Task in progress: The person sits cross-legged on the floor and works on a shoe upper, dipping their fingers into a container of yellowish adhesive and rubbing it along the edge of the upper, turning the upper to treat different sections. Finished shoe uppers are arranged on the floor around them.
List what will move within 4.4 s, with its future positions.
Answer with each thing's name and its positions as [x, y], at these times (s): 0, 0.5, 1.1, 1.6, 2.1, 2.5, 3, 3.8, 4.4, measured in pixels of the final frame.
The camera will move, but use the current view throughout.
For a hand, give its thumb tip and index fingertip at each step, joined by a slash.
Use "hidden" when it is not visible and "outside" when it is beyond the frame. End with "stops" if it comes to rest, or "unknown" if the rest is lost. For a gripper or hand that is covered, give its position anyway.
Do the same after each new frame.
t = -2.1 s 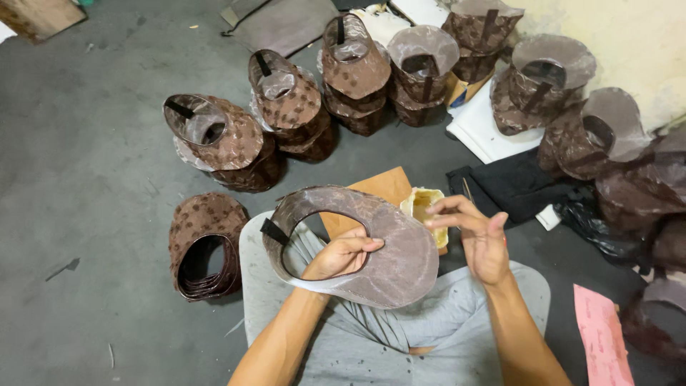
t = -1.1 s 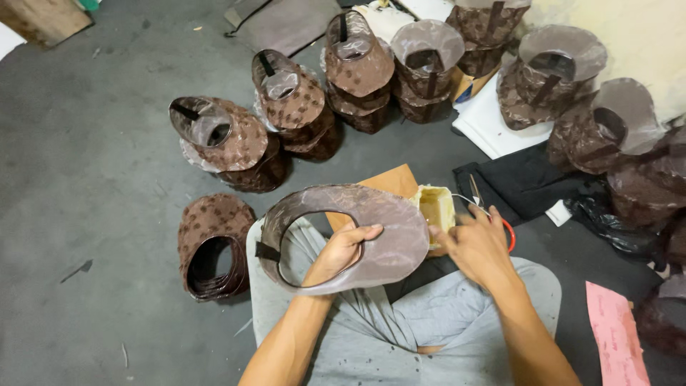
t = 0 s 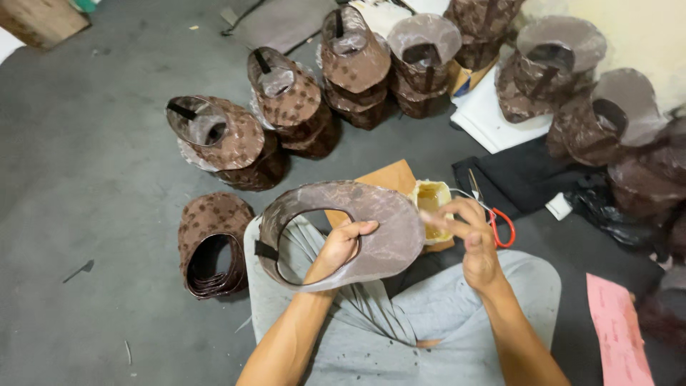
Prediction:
left hand: [373, 221]/[388, 211] [375, 219]/[380, 202] [374, 222]/[386, 210] [370, 217]/[381, 206] [367, 213]/[374, 199] [370, 218]/[381, 204] [371, 217]/[380, 204] [375, 215]/[379, 198] [370, 214]/[374, 197]
right hand: [471, 235]/[424, 214] [416, 215]/[420, 201] [492, 211]/[423, 206] [486, 228]/[421, 214] [443, 239]/[415, 206] [445, 236]/[414, 202] [437, 228]/[411, 200] [430, 220]/[435, 224] [463, 244]/[412, 223]

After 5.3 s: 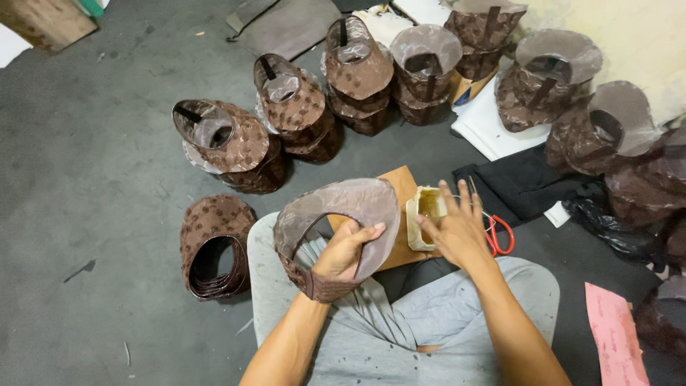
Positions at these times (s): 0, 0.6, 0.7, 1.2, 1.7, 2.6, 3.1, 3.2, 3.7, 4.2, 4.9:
brown patterned shoe upper: [356, 210] [364, 215] [362, 215] [355, 210] [367, 205] [377, 214] [370, 202] [365, 201] [379, 204] [375, 204] [364, 199]
left hand: [382, 224]/[387, 220] [394, 234]/[395, 234] [394, 233]/[396, 232] [384, 224]/[383, 222] [383, 222]/[372, 229] [387, 228]/[380, 235] [383, 232]/[367, 200] [384, 230]/[373, 198] [384, 228]/[370, 202] [383, 226]/[373, 202] [373, 217]/[357, 191]
right hand: [413, 220]/[434, 225] [458, 232]/[409, 215] [453, 236]/[406, 218] [443, 259]/[404, 242] [419, 221]/[433, 224] [459, 271]/[414, 245] [439, 227]/[427, 225] [419, 217]/[426, 209] [461, 237]/[432, 232] [450, 259]/[416, 236] [413, 276]/[399, 243]

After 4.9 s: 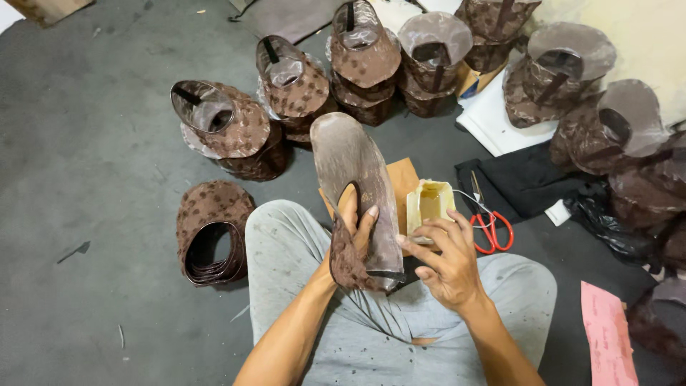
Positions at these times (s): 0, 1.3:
left hand: [373, 209]/[358, 182] [387, 216]/[387, 190]
right hand: [413, 270]/[399, 236] [420, 255]/[405, 225]

